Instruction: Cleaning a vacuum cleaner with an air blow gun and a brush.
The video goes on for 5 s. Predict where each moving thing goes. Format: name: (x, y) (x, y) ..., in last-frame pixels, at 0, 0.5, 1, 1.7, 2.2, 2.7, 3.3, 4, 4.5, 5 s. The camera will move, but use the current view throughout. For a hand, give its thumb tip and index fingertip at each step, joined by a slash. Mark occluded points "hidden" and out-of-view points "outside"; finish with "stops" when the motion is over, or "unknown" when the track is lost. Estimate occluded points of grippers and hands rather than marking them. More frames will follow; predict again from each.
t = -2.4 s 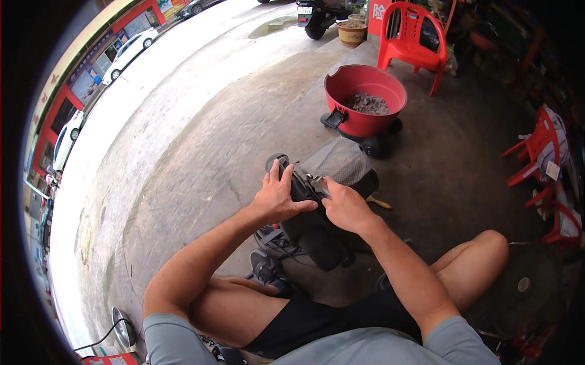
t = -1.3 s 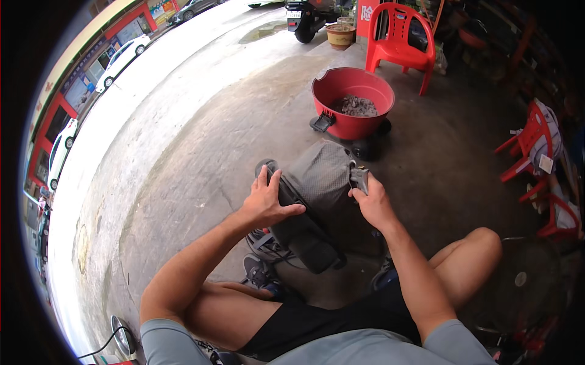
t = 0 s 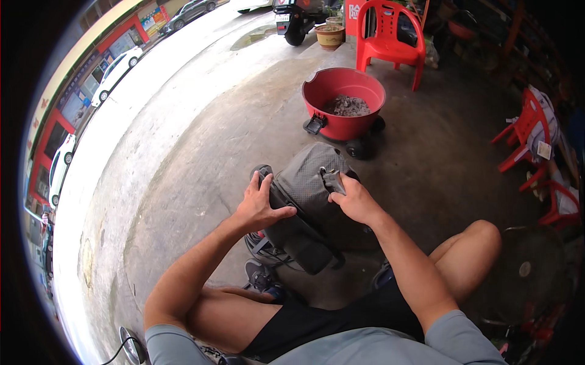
silver air blow gun: (334, 182) (333, 178) (328, 175) (361, 188) (342, 193) (333, 191) (364, 188) (320, 221) (311, 217) (303, 200)
left hand: (293, 214)/(267, 175) (292, 213)/(266, 174) (292, 213)/(265, 175) (291, 211)/(265, 173) (289, 212)/(265, 174) (290, 211)/(265, 173) (287, 211)/(263, 173) (275, 205)/(252, 171) (276, 207)/(254, 174) (282, 207)/(260, 174)
right hand: (339, 190)/(337, 177) (336, 182)/(339, 171) (332, 185)/(329, 172) (356, 200)/(349, 192) (333, 206)/(331, 200) (325, 204)/(324, 197) (351, 202)/(347, 195) (325, 228)/(320, 218) (319, 220)/(319, 213) (307, 205)/(307, 194)

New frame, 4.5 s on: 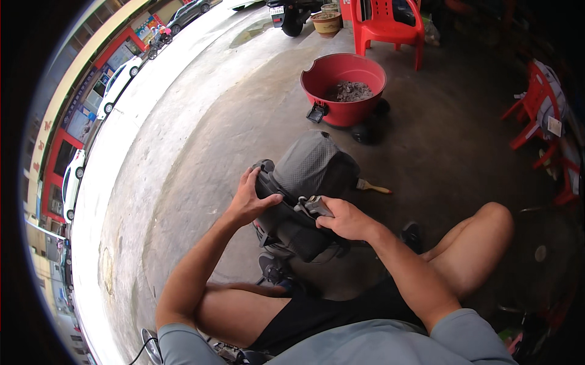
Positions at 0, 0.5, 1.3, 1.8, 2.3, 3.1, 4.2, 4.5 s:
silver air blow gun: (316, 207) (307, 191) (303, 146) (297, 163) (299, 167) (286, 162) (342, 121) (296, 142)
left hand: (281, 199)/(258, 168) (286, 200)/(264, 168) (293, 201)/(265, 167) unknown
right hand: (324, 210)/(324, 203) (311, 196)/(311, 185) (306, 167)/(305, 151) (303, 186)/(299, 174) (307, 177)/(305, 163) (303, 167)/(301, 165) (342, 142)/(343, 136) (304, 162)/(301, 149)

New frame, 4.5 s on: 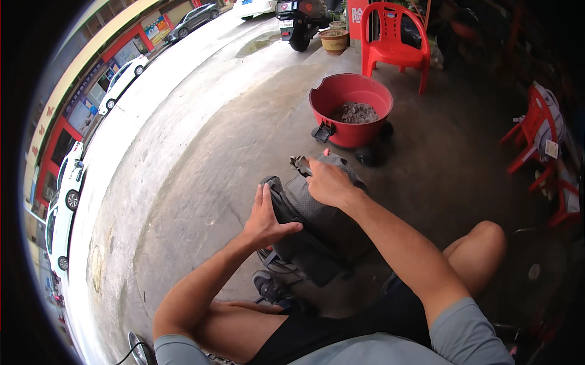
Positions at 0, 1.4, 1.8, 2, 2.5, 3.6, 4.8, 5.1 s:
silver air blow gun: (303, 165) (356, 176) (342, 175) (340, 166) (325, 156) (346, 208) (335, 186) (334, 180)
right hand: (309, 186)/(306, 173) (349, 190)/(347, 183) (344, 185)/(340, 179) (340, 178)/(337, 171) (333, 164)/(331, 159) (348, 215)/(346, 208) (336, 195)/(337, 187) (334, 189)/(333, 181)

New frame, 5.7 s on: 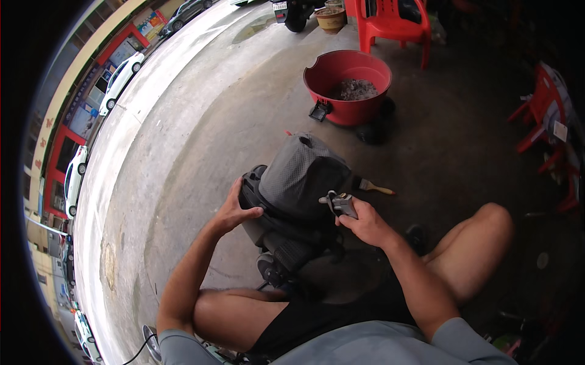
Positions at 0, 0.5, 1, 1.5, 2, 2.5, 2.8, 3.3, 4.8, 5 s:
silver air blow gun: (342, 204) (367, 186) (352, 172) (350, 161) (339, 168) (350, 158) (340, 166) (303, 214) (316, 204) (299, 228)
right hand: (343, 215)/(337, 204) (362, 195)/(363, 188) (345, 184)/(346, 176) (342, 174)/(343, 166) (336, 178)/(338, 166) (342, 175)/(341, 168) (330, 187)/(326, 180) (308, 222)/(300, 212) (314, 219)/(315, 205) (306, 232)/(301, 218)

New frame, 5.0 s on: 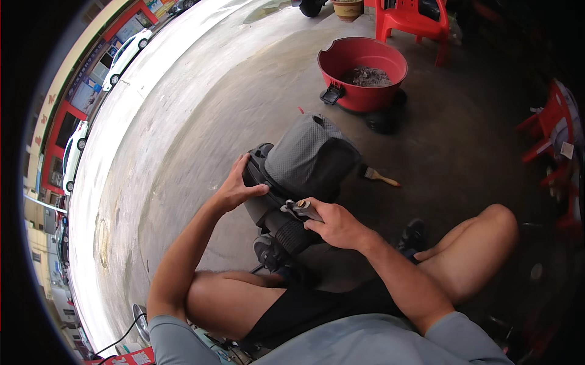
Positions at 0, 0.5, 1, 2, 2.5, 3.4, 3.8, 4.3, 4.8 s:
silver air blow gun: (304, 210) (379, 164) (351, 194) (356, 195) (345, 200) (302, 200) (304, 185) (285, 194) (360, 129)
right hand: (312, 215)/(307, 200) (372, 175)/(370, 163) (356, 204)/(349, 195) (356, 204)/(358, 199) (347, 215)/(339, 205) (308, 207)/(308, 195) (302, 204)/(302, 191) (296, 201)/(291, 189) (358, 143)/(352, 134)

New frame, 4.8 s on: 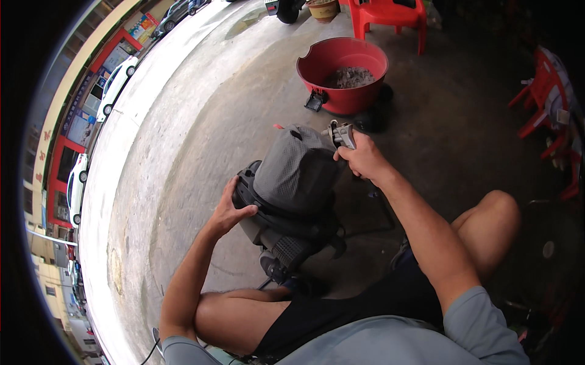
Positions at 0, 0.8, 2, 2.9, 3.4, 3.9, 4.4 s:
silver air blow gun: (342, 135) (344, 162) (330, 157) (331, 150) (319, 178) (321, 215) (295, 215)
right hand: (341, 150)/(335, 142) (341, 173)/(339, 163) (328, 165)/(329, 157) (328, 161)/(330, 155) (325, 181)/(323, 174) (323, 216)/(319, 208) (298, 221)/(300, 208)

